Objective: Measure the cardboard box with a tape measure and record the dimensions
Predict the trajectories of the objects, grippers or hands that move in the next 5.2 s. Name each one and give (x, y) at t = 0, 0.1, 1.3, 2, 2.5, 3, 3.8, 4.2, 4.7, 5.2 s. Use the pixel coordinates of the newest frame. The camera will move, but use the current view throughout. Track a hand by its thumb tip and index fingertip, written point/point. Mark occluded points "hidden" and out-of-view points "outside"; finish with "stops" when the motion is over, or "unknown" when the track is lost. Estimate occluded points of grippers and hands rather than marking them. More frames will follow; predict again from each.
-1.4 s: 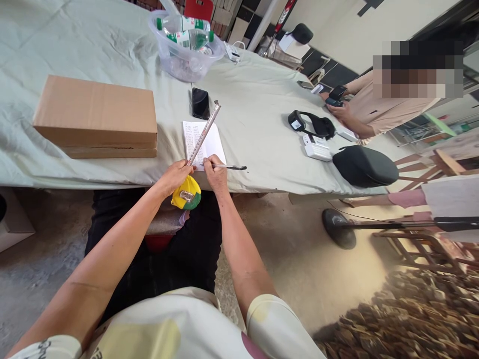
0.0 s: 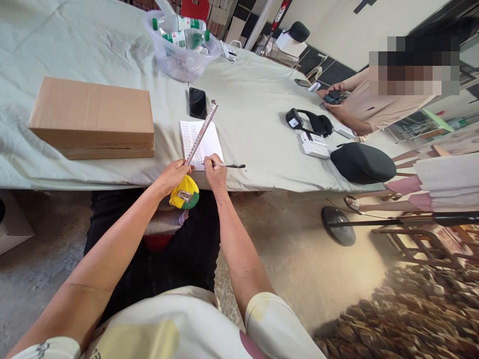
yellow and green tape measure: (185, 193) (185, 193) (185, 194) (186, 194) (186, 195) (185, 200) hidden hidden hidden (184, 205)
silver and black pen: (228, 166) (231, 165) (229, 165) (236, 177) (252, 131) (213, 111) (192, 110) (197, 103) (204, 116) (231, 108)
black smartphone: (198, 103) (198, 103) (198, 103) (198, 103) (198, 103) (198, 103) (196, 98) (199, 96) (203, 109) (204, 115)
left hand: (190, 171)/(190, 171) (189, 171)/(191, 171) (190, 172)/(191, 171) (190, 171)/(191, 172) (190, 170)/(192, 175) (190, 172)/(193, 178) (198, 179)/(200, 179) (199, 179)/(201, 179) (202, 176)/(204, 175) (191, 179)/(192, 180)
right hand: (206, 157)/(209, 167) (207, 157)/(210, 167) (208, 157)/(211, 167) (223, 156)/(220, 159) (237, 81)/(221, 83) (196, 108)/(197, 113) (188, 112)/(205, 107) (194, 108)/(209, 102) (202, 122)/(211, 117) (220, 91)/(220, 97)

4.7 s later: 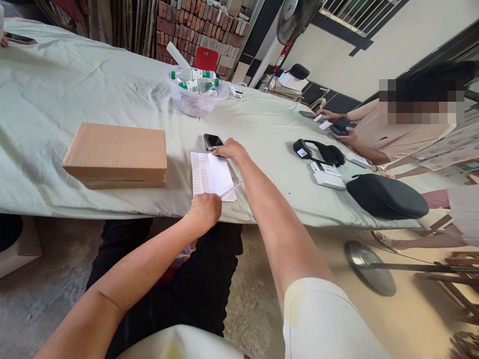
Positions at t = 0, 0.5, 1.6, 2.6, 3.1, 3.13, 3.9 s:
yellow and green tape measure: hidden (191, 237) (120, 268) (135, 263) (134, 257) (133, 258) (135, 245)
silver and black pen: (213, 148) (239, 143) (166, 184) (162, 203) (166, 186) (166, 185) (176, 145)
brown cardboard box: (117, 155) (117, 155) (117, 155) (118, 161) (124, 159) (125, 158) (128, 142)
left hand: (210, 207)/(213, 205) (199, 210)/(200, 210) (120, 226)/(122, 231) (136, 222)/(135, 227) (135, 217)/(135, 222) (135, 217)/(135, 223) (136, 208)/(135, 213)
right hand: (211, 154)/(221, 148) (230, 130)/(229, 134) (149, 177)/(154, 164) (149, 192)/(149, 183) (152, 177)/(154, 165) (152, 175)/(154, 164) (155, 132)/(162, 131)

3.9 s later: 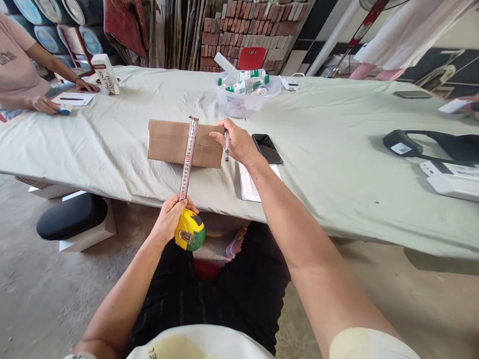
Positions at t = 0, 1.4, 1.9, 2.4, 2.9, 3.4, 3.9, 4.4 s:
yellow and green tape measure: (190, 230) (191, 226) (187, 230) (113, 196) (108, 178) (116, 177) (118, 177) (127, 188)
silver and black pen: (227, 145) (226, 135) (227, 134) (228, 133) (230, 155) (235, 158) (232, 158) (232, 166)
brown cardboard box: (186, 144) (186, 140) (184, 142) (183, 144) (181, 157) (182, 157) (184, 157) (182, 150)
left hand: (192, 199)/(190, 204) (191, 197)/(190, 200) (187, 202)/(187, 205) (149, 183)/(143, 191) (147, 167)/(142, 167) (150, 163)/(139, 162) (141, 168)/(145, 169) (153, 178)/(146, 184)

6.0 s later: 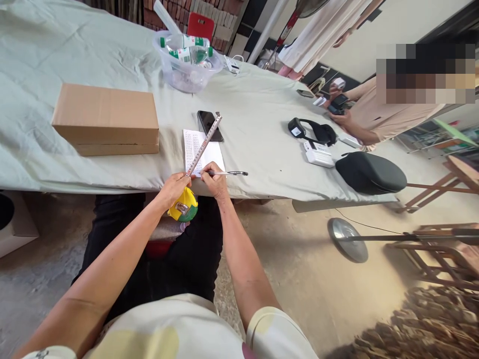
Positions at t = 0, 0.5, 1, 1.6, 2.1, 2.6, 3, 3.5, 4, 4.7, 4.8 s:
silver and black pen: (227, 174) (226, 173) (227, 173) (226, 173) (226, 173) (231, 174) (227, 173) (233, 174) (230, 172) (242, 177) (240, 180)
right hand: (202, 173)/(204, 175) (201, 172)/(203, 175) (204, 172)/(206, 174) (203, 173)/(205, 175) (204, 172)/(206, 175) (207, 171)/(210, 175) (205, 172)/(207, 175) (209, 172)/(211, 175) (207, 172)/(210, 175) (218, 168)/(218, 172) (219, 169)/(218, 172)

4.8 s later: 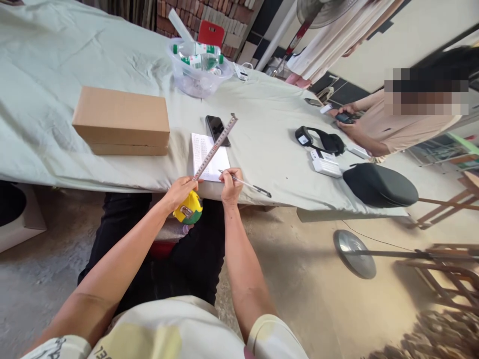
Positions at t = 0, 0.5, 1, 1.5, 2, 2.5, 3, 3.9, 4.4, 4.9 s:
yellow and green tape measure: (189, 207) (152, 221) (140, 220) (151, 224) (152, 219) (154, 215) (152, 215) (101, 231) (43, 184) (32, 168)
silver and black pen: (247, 184) (218, 178) (166, 128) (165, 173) (166, 166) (166, 162) (165, 160) (180, 144) (175, 157) (170, 152)
brown cardboard box: (123, 121) (123, 121) (123, 123) (123, 134) (123, 128) (124, 128) (125, 127) (123, 122) stops
left hand: (199, 187)/(196, 190) (156, 192)/(153, 201) (138, 187)/(137, 197) (149, 190)/(146, 199) (149, 189)/(148, 197) (151, 187)/(150, 194) (149, 185)/(149, 193) (113, 197)/(113, 209) (83, 165)/(79, 174) (74, 153)/(73, 147)
right hand: (226, 172)/(225, 175) (215, 155)/(214, 154) (154, 116)/(165, 116) (157, 152)/(171, 136) (157, 147)/(169, 133) (156, 145)/(168, 132) (157, 142)/(168, 130) (165, 125)/(167, 113) (161, 141)/(164, 129) (155, 142)/(158, 127)

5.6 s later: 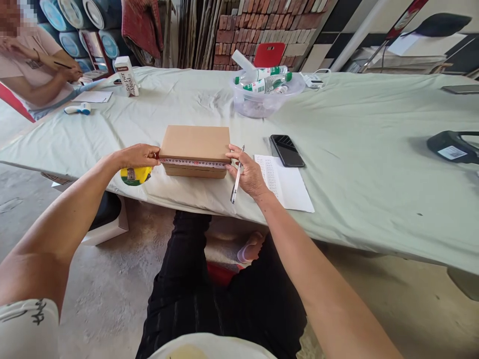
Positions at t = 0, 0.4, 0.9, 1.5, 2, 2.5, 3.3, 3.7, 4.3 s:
yellow and green tape measure: (136, 175) (138, 180) (148, 197) (166, 211) (199, 237) (207, 240) (204, 233) (222, 237) (261, 240)
silver and black pen: (237, 177) (236, 176) (237, 169) (248, 166) (247, 155) (247, 150) (233, 174) (297, 197) (322, 209)
left hand: (159, 166)/(157, 165) (162, 173)/(158, 175) (159, 176)/(157, 164) (170, 181)/(161, 163) (208, 204)/(207, 207) (214, 208)/(211, 210) (206, 203)/(205, 204) (228, 206)/(226, 208) (268, 211)/(268, 216)
right hand: (226, 167)/(224, 157) (218, 174)/(223, 157) (220, 165)/(226, 141) (234, 145)/(239, 147) (232, 134)/(238, 141) (233, 130)/(238, 137) (224, 159)/(230, 151) (290, 174)/(283, 166) (289, 196)/(282, 205)

